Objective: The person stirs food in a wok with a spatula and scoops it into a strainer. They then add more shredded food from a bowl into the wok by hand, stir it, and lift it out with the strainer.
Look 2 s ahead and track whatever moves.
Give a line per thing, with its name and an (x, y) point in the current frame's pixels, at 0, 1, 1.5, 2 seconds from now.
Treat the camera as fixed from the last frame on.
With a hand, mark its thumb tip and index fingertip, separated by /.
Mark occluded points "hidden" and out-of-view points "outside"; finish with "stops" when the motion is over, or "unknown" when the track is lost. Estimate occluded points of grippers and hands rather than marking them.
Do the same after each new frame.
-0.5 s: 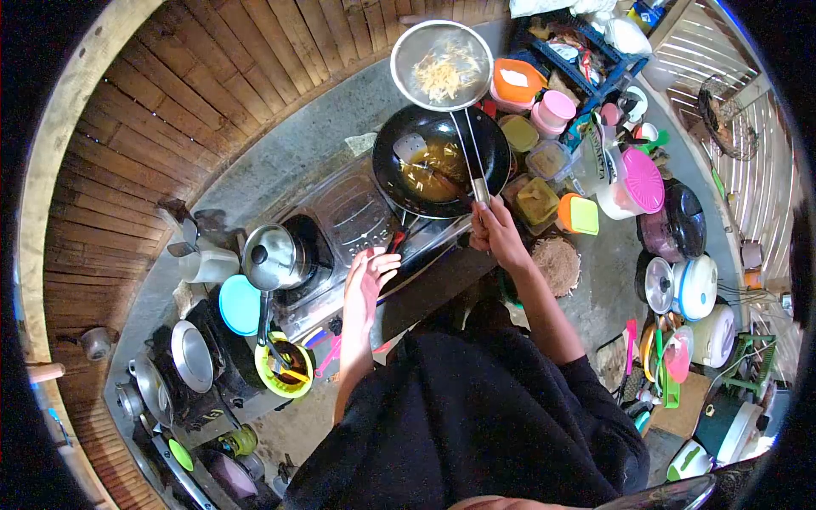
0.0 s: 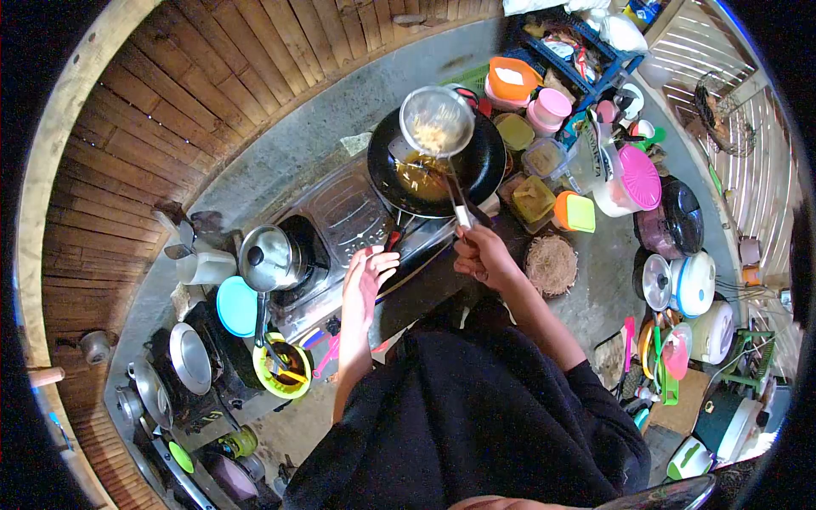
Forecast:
metal mesh strainer with long handle: (437, 125) (426, 159) (428, 161) (428, 152)
left hand: (361, 253)/(380, 245) (353, 256)/(373, 247) (352, 261)/(370, 252) (345, 271)/(362, 260)

